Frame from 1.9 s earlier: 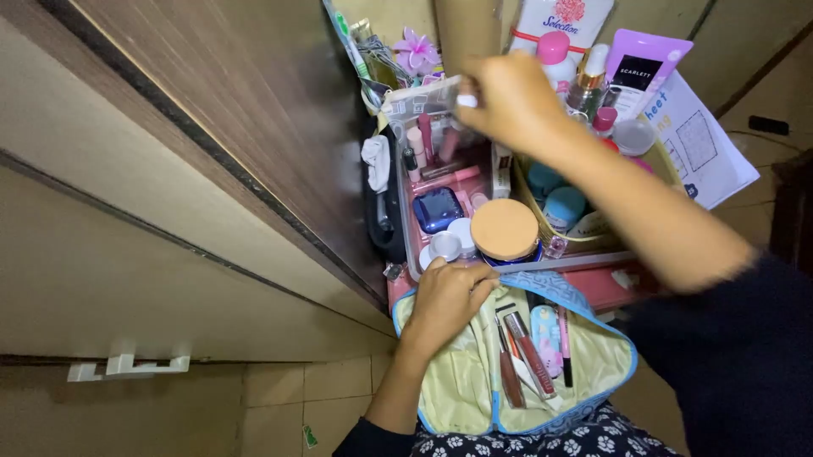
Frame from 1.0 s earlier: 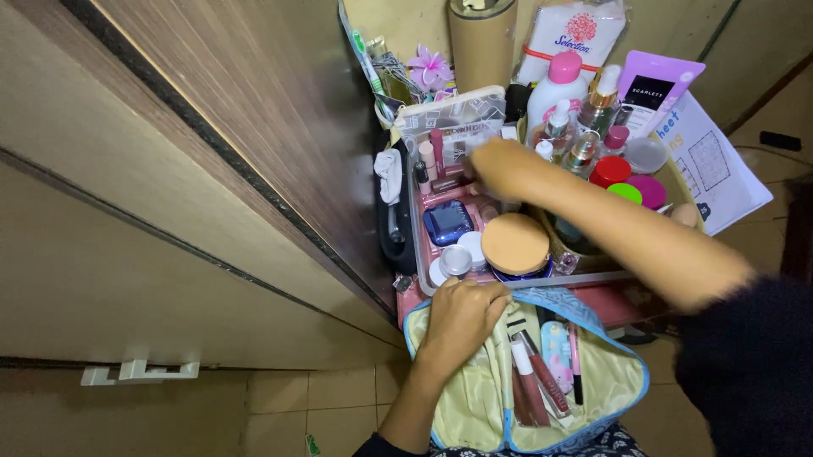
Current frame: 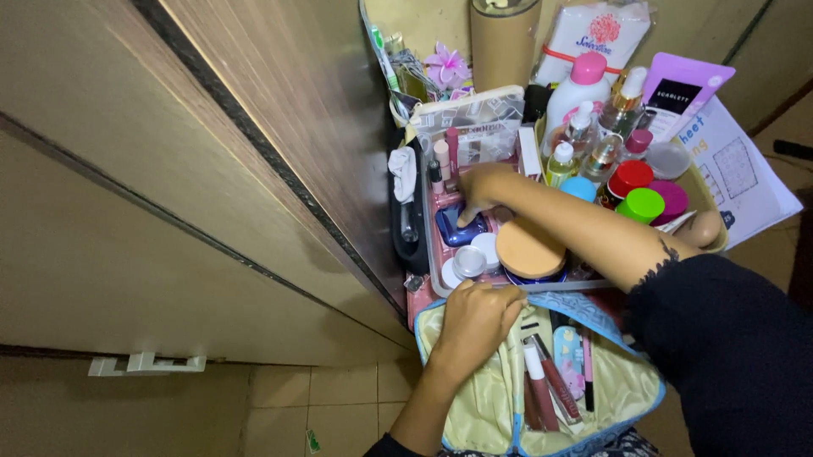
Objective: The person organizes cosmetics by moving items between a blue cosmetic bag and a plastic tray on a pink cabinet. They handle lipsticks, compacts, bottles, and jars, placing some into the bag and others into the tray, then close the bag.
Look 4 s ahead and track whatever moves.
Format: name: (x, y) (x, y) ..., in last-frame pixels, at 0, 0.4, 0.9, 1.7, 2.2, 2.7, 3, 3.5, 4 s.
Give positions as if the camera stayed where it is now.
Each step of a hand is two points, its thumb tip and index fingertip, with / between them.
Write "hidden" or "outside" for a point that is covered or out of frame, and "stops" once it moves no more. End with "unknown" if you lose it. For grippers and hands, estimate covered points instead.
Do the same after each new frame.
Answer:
blue cosmetic bag: (536, 376) (537, 380) (528, 383) (512, 373) (511, 373) (533, 377) stops
dark blue compact: (460, 225) (456, 227) (580, 291) (547, 334) (555, 334) stops
round orange makeup sponge: (530, 248) (530, 248) (530, 248) (530, 248) (530, 248) (527, 251) (529, 252) (747, 86) (732, 170)
left hand: (518, 300)/(518, 305) (519, 301)/(519, 307) (523, 300)/(515, 302) (527, 299)/(518, 301) (529, 299)/(517, 305) stops
right hand: (463, 227)/(470, 200) (454, 224)/(469, 209) (596, 302)/(579, 260) (558, 361)/(554, 329) (543, 370)/(570, 367) (518, 231)/(505, 219) (522, 236)/(508, 220) (764, 97)/outside (738, 182)/(764, 150)

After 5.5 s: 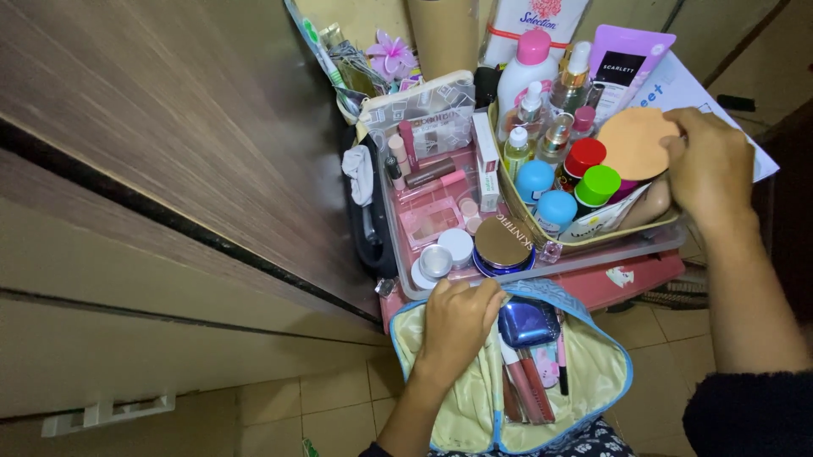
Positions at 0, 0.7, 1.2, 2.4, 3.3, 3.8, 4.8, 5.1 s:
gold Skintific compact: (503, 240) (497, 251) (504, 253) (568, 394) stops
pink eyeshadow palette: (431, 222) (431, 222) (431, 222) (431, 222) (427, 196) (537, 368) (527, 382) (527, 382)
right hand: (667, 142)/(667, 115) (514, 247)/(478, 234) (514, 253)/(485, 232) (471, 228)/(468, 223) (445, 189)/(436, 180) (546, 363)/(534, 323) (463, 225)/(458, 228) (460, 223)/(457, 222)

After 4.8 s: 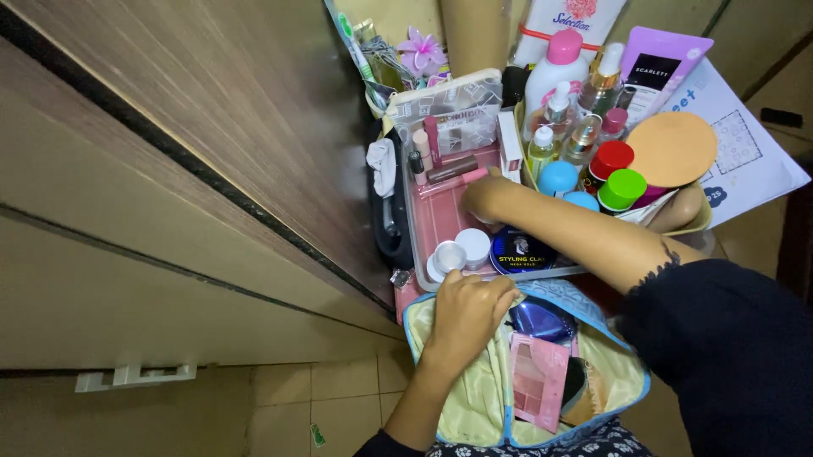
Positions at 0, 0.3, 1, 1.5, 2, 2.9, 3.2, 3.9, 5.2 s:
blue cosmetic bag: (523, 366) (523, 364) (504, 361) (502, 362) (523, 364) (520, 364) (510, 362) (515, 360) (518, 362)
small clear case with pink rounds: (485, 216) (483, 220) (577, 351) (582, 333) (604, 361) stops
pink lip gloss tube: (455, 183) (455, 183) (455, 183) (455, 183) (444, 186) (543, 270) (540, 324) (539, 326) (564, 336)
brown makeup tube: (451, 169) (451, 169) (451, 169) (451, 169) (451, 169) (451, 169) (451, 169) (451, 169) (542, 307)
left hand: (514, 291)/(509, 293) (517, 291)/(510, 293) (516, 290)/(504, 295) (515, 283)/(504, 287) (516, 287)/(507, 293) (510, 290)/(491, 308) (507, 287)/(496, 303) stops
right hand: (484, 222)/(480, 224) (481, 220)/(479, 219) (593, 360)/(574, 344) (592, 350)/(579, 349) (477, 190)/(474, 185) (581, 273)/(611, 286) (584, 331)/(583, 339) (585, 329)/(587, 346) (584, 321)/(598, 304)

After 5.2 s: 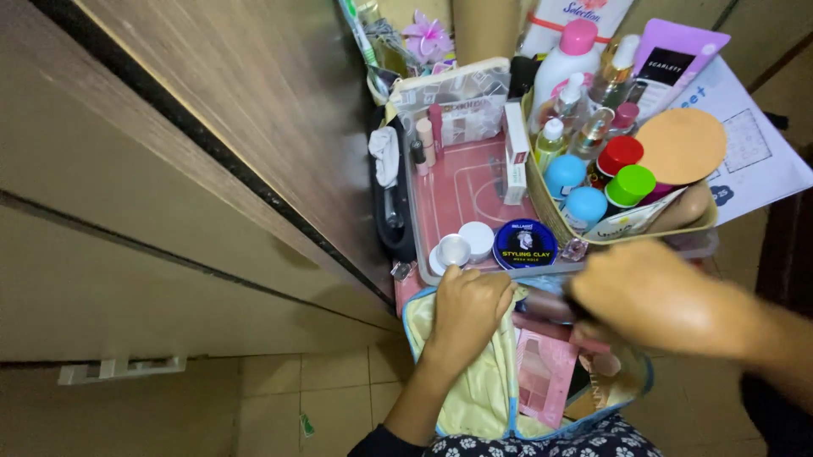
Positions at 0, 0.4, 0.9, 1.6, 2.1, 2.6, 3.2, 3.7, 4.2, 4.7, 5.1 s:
brown makeup tube: (549, 307) (549, 307) (574, 319) stops
pair of pale pink and mauve lip tubes: (431, 136) (431, 136) (432, 137) (442, 141) (548, 321) (533, 340) (541, 368) stops
pink tube with black cap: (419, 157) (419, 157) (419, 157) (419, 157) (419, 157) (419, 157) (422, 157) (492, 226) (580, 302) (567, 232) (567, 232)
left hand: (514, 283)/(501, 298) (514, 283)/(499, 301) (515, 286)/(503, 296) (516, 287)/(500, 299) (511, 289)/(497, 298) (513, 288)/(497, 298) (512, 293)/(501, 301) (512, 294)/(498, 302) (509, 295)/(495, 305) (431, 355)/(403, 344) (423, 393)/(419, 378)
right hand: (588, 321)/(603, 304) (575, 315)/(566, 299) (445, 124)/(423, 110) (444, 126)/(432, 130) (588, 369)/(560, 332) (548, 398)/(535, 407) (423, 185)/(425, 169) (489, 220)/(480, 203) (569, 325)/(558, 325) (606, 347)/(623, 334) (624, 380)/(625, 338)

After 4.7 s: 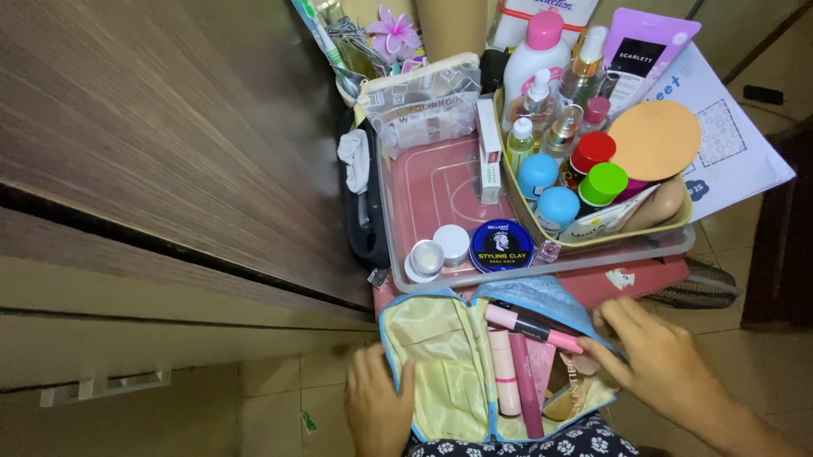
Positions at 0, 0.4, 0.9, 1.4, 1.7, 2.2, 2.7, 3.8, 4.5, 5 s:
blue cosmetic bag: (493, 362) (494, 363) (511, 381) (542, 355) (479, 186) (430, 142) (430, 177) (419, 164) stops
left hand: (412, 361)/(384, 350) (405, 400)/(403, 383) (406, 440)/(406, 412) (440, 411)/(481, 415) (368, 111)/(418, 112) (384, 148)/(400, 141) (359, 167)/(361, 128) (417, 293)/(413, 274) (430, 271)/(414, 257) (425, 272)/(421, 269)
right hand: (585, 348)/(603, 334) (607, 378)/(608, 335) (622, 361)/(599, 351) (617, 294)/(583, 282) (534, 138)/(510, 145) (487, 141)/(471, 137) (498, 166)/(491, 151) (418, 275)/(430, 245) (458, 262)/(450, 250) (450, 262)/(438, 251)

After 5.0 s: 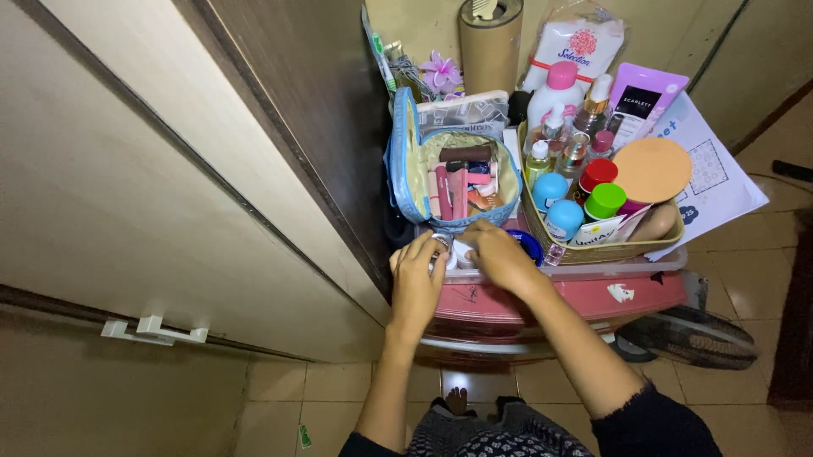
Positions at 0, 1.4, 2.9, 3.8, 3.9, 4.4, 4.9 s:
small white jar: (462, 253) hidden (481, 251) stops
left hand: (447, 257)/(444, 254) (427, 254)/(441, 252) (555, 154)/(547, 140) (552, 157)/(554, 136) (557, 160)/(559, 152) (559, 182)/(554, 178) (562, 186)/(557, 180)
right hand: (469, 256)/(459, 247) (437, 268)/(435, 233) (586, 133)/(592, 133) (609, 147)/(603, 136) (610, 146)/(610, 134) (592, 178)/(604, 160) (599, 173)/(614, 158)

